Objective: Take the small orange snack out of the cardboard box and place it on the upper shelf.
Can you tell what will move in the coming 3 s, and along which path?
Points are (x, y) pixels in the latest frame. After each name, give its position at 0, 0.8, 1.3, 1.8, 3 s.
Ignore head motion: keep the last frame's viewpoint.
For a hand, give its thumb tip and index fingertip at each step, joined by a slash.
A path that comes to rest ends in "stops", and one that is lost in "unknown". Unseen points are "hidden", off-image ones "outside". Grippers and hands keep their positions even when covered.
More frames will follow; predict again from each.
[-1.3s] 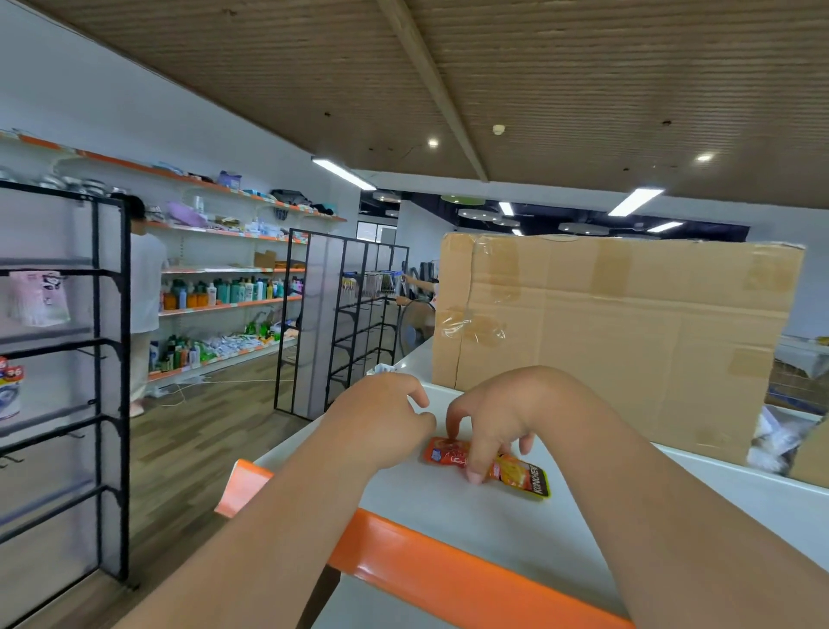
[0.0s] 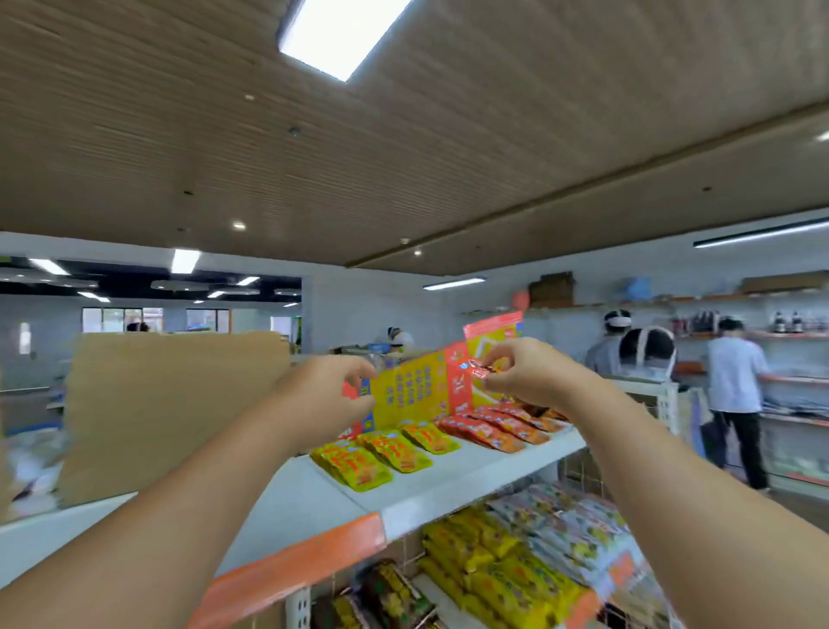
small orange snack packet: (499, 383) (614, 366) (614, 364) (603, 385) (598, 402)
left hand: (372, 394)/(381, 376) (516, 367)/(522, 359) (554, 360)/(559, 355) (567, 370)/(569, 367) (571, 390)/(578, 384)
right hand: (480, 381)/(479, 369) (599, 362)/(600, 351) (603, 361)/(603, 351) (592, 382)/(594, 376) (585, 398)/(585, 392)

